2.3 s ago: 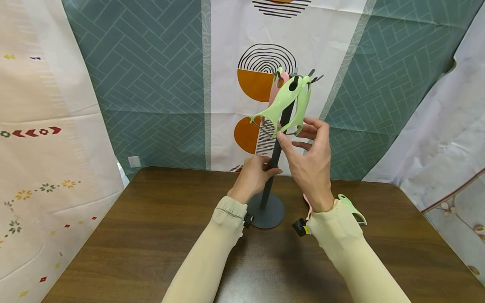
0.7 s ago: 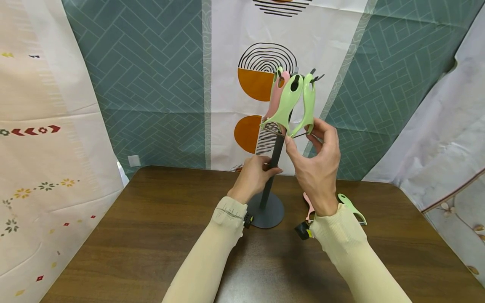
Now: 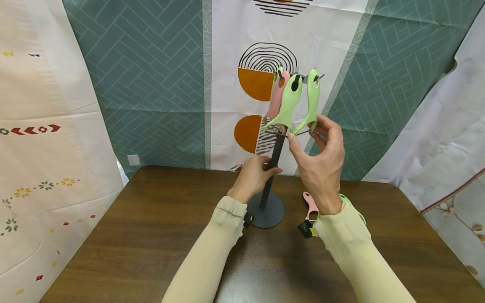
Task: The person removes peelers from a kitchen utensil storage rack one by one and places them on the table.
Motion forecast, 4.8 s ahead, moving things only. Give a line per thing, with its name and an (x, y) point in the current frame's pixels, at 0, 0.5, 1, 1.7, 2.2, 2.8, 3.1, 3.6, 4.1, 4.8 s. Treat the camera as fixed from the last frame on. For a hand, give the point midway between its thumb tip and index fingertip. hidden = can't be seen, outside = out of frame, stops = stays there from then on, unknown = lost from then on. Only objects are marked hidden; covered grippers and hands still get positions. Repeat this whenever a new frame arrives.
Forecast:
green peeler: (313, 103) (315, 101) (321, 108) (325, 118) (324, 125) (326, 134) (329, 139) (331, 143) (333, 147) (336, 151)
right hand: (300, 126) (302, 125) (306, 130) (312, 139) (312, 146) (315, 152) (315, 155) (319, 159) (321, 162) (326, 166)

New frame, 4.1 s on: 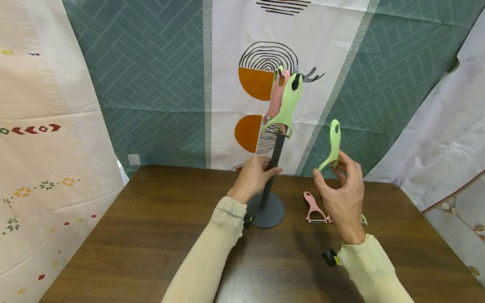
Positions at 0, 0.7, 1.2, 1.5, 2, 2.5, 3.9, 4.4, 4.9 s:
green peeler: (334, 146) (337, 151) (340, 154) (343, 157) (346, 160) (350, 164) (358, 175) (361, 179) (356, 195)
right hand: (322, 161) (327, 165) (330, 169) (332, 171) (336, 174) (340, 177) (351, 189) (357, 191) (360, 195)

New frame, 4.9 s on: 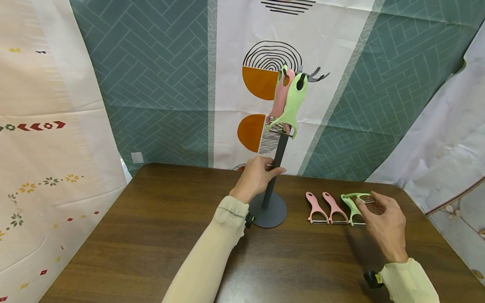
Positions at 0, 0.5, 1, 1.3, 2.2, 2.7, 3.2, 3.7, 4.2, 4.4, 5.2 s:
green peeler: (359, 196) (367, 195) (371, 197) (372, 199) (381, 204) (377, 206) (375, 207) stops
left hand: (280, 172) (281, 171) (281, 170) (280, 171) (279, 172) (279, 173) (280, 174) (279, 167) (279, 164) (277, 163) (278, 160)
right hand: (364, 196) (373, 196) (376, 197) (377, 200) (381, 207) (382, 215) (381, 217) (380, 220) (380, 220) (380, 219) (379, 213)

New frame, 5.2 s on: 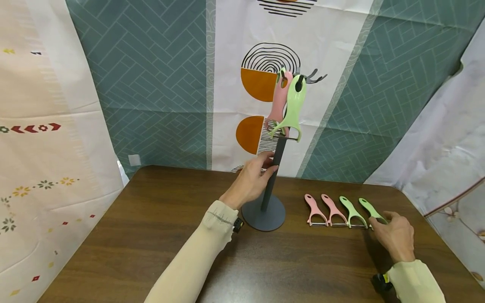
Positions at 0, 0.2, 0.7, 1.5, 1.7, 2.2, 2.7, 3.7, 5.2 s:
green peeler: (294, 107) (295, 107) (295, 108) (300, 109) (304, 109) (307, 109) (309, 109) stops
right hand: (378, 215) (377, 214) (371, 206) (364, 198) (362, 195) (356, 188) (351, 183) (342, 171) (332, 149)

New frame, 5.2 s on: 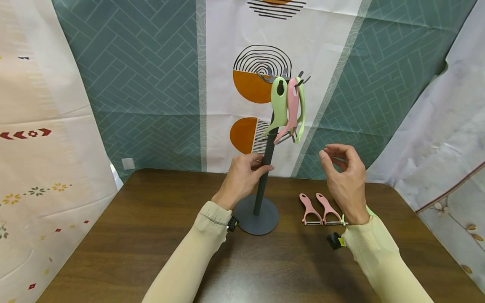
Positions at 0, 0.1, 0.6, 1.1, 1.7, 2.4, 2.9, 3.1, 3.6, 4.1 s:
green peeler: (302, 109) (303, 108) (302, 108) (302, 108) (302, 109) (302, 109) (303, 109) (306, 108) (310, 104) (314, 99)
right hand: (323, 149) (322, 147) (314, 135) (308, 125) (303, 119) (297, 119) (300, 120) (302, 119) (306, 115) (311, 110)

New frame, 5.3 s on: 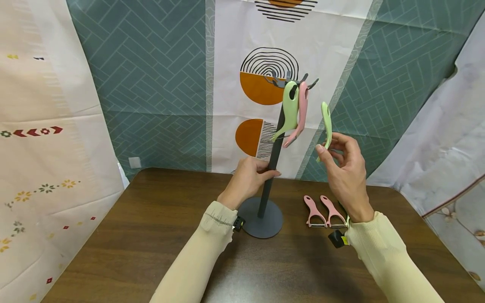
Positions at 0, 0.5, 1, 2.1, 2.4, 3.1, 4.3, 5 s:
green peeler: (328, 130) (332, 144) (337, 158) (332, 185) (334, 191) (333, 202) (324, 231) (326, 237)
right hand: (322, 140) (324, 153) (328, 169) (325, 196) (326, 202) (327, 213) (319, 242) (321, 248)

